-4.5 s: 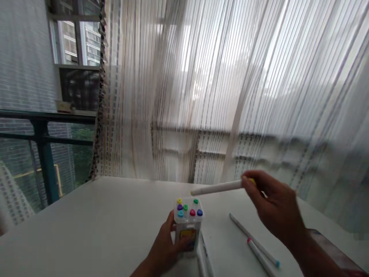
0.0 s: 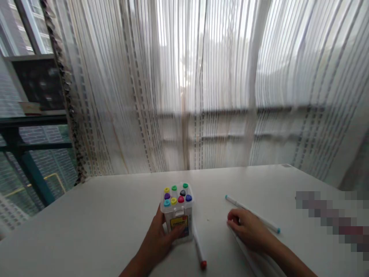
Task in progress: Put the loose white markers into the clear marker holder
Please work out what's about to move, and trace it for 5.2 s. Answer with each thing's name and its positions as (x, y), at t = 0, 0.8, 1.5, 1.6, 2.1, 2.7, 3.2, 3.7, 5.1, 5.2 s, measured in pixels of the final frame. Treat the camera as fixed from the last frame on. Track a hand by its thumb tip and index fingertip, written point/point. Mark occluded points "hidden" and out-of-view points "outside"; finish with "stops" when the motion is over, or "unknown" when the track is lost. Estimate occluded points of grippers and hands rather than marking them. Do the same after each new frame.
white marker with pink caps: (246, 255) (246, 255) (238, 235) (236, 234) (234, 233) (228, 230) (224, 228) (203, 230) stops
white marker with teal caps: (252, 215) (242, 214) (244, 225) (243, 224) (241, 228) (238, 229) (236, 231) (235, 230) (225, 232) (221, 233)
right hand: (230, 218)/(230, 223) (244, 217)/(232, 203) (232, 217)/(235, 225) (228, 214)/(232, 223) (230, 222)/(231, 224) (223, 215)/(227, 220) (224, 217)/(226, 222) (226, 221)/(225, 221) (209, 224)/(213, 215) (207, 222)/(212, 213)

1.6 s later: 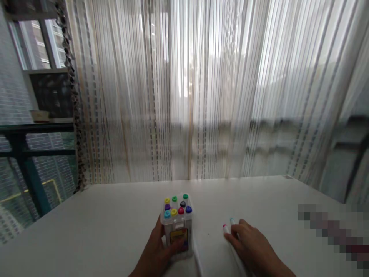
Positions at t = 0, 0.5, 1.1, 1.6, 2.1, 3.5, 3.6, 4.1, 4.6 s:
white marker with pink caps: (236, 254) (234, 253) (229, 250) (225, 248) (203, 250) stops
white marker with teal caps: (243, 244) (241, 247) (239, 249) (237, 251) (235, 249) (225, 251) (222, 252) (217, 249) (218, 248)
right hand: (229, 233)/(234, 243) (232, 242)/(232, 244) (224, 234)/(229, 240) (225, 235)/(228, 242) (227, 240)/(227, 240) (210, 244)/(214, 233) (208, 241)/(212, 231) (208, 244)/(207, 224) (208, 245)/(207, 229)

